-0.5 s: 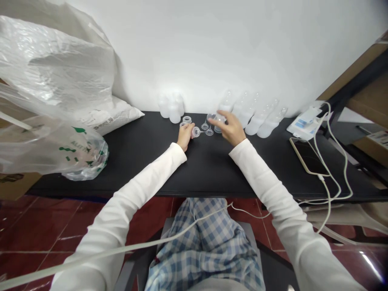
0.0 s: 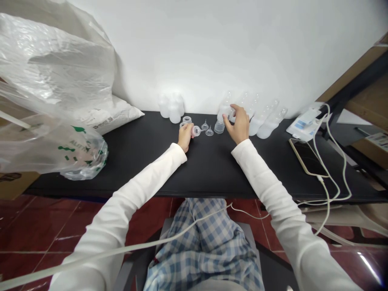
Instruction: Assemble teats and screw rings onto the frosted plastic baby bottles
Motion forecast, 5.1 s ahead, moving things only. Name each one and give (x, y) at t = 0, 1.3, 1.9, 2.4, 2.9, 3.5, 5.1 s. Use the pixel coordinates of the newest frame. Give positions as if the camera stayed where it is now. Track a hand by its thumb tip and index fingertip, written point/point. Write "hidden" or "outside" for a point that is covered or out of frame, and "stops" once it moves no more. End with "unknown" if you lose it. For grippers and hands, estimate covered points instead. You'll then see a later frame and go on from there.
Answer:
white screw ring: (196, 131) (201, 129) (179, 123) (170, 124) stops
clear silicone teat: (196, 131) (205, 128) (213, 120) (214, 127) (215, 127) (215, 127) hidden
frosted baby bottle with cap: (224, 107) (224, 107) (224, 107) (224, 107) (224, 107) (224, 108) (203, 129)
left hand: (194, 123)/(192, 130) (204, 120)/(199, 130) (178, 107)/(177, 119) (167, 117)/(165, 120) (168, 121)/(168, 122) (187, 129)/(186, 128) unknown
right hand: (224, 114)/(229, 105) (203, 131)/(206, 133) (216, 123)/(213, 120) (218, 128)/(212, 126) (232, 114)/(230, 97) (221, 94)/(227, 91) (210, 132)/(211, 127)

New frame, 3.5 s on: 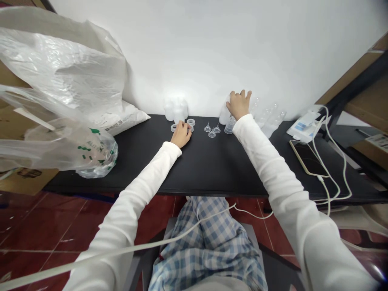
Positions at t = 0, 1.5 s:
frosted baby bottle with cap: (226, 112) (206, 131)
right hand: (223, 98)/(228, 95) (213, 134)/(214, 129)

